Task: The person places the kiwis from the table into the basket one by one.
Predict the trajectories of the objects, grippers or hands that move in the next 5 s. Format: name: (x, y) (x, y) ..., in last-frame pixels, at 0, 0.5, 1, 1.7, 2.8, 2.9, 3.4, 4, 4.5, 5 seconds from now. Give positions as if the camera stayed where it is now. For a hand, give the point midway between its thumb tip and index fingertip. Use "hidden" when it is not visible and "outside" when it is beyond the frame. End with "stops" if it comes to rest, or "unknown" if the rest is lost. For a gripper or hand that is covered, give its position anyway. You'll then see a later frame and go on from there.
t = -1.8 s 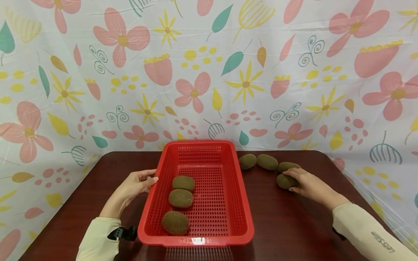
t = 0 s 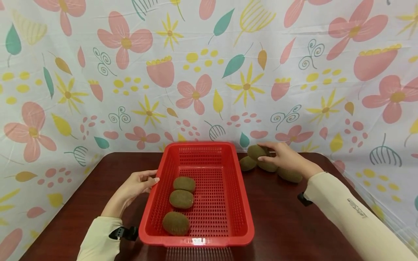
brown kiwi: (258, 153) (243, 145) (224, 138) (196, 143) (187, 170) stops
right hand: (264, 152) (249, 144) (229, 138) (201, 143) (192, 169) (192, 169) (189, 170) (191, 166) (194, 153) (218, 140)

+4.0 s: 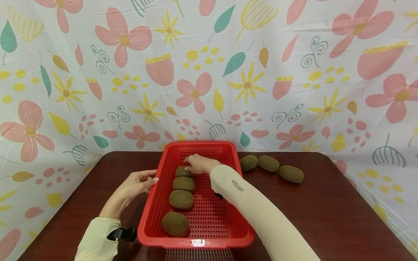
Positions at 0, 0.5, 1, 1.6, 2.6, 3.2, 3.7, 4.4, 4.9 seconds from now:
brown kiwi: (291, 174) (291, 174) (291, 174) (291, 174) (290, 173) (290, 173) (291, 172) (284, 164) (271, 157)
right hand: (191, 166) (194, 153) (218, 139) (265, 145) (295, 171) (294, 172) (296, 170) (289, 163) (276, 156)

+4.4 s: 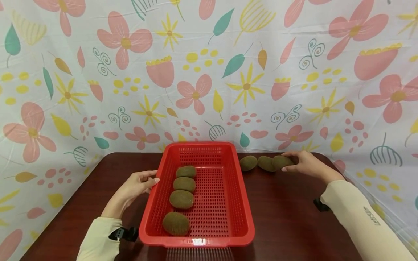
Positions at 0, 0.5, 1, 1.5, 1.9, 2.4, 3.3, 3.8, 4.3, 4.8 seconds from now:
brown kiwi: (283, 164) (270, 157) (256, 151) (238, 149) (222, 151) (206, 162) (197, 196) (196, 208) (200, 217) (200, 227)
right hand: (288, 163) (275, 156) (261, 151) (243, 148) (227, 151) (211, 163) (200, 194) (198, 205) (201, 214) (203, 215)

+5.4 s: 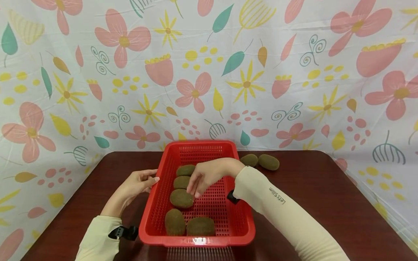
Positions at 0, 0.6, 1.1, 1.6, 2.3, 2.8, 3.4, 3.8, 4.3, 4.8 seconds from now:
brown kiwi: (268, 162) (268, 162) (268, 162) (268, 162) (268, 162) (267, 160) (268, 159) (268, 159) (266, 155) (264, 148)
right hand: (198, 195) (211, 166) (238, 146) (259, 142) (271, 150) (270, 156) (274, 158) (275, 159) (273, 156) (269, 149)

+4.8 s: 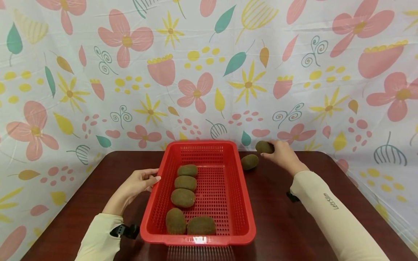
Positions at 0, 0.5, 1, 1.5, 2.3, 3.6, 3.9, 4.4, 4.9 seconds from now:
brown kiwi: (265, 148) (260, 142) (249, 135) (226, 130) (206, 142) (208, 168) (209, 168) (208, 173) (208, 173)
right hand: (270, 150) (263, 143) (253, 136) (230, 131) (211, 145) (214, 170) (214, 170) (214, 167) (213, 148)

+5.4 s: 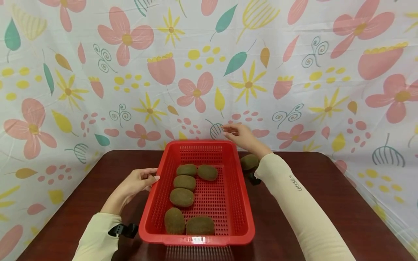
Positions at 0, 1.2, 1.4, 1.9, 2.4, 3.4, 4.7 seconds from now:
brown kiwi: (250, 162) (248, 161) (248, 162) (248, 162) (249, 161) (254, 152) (242, 138)
right hand: (230, 131) (251, 161) (251, 162) (253, 162) (255, 161) (260, 154) (246, 139)

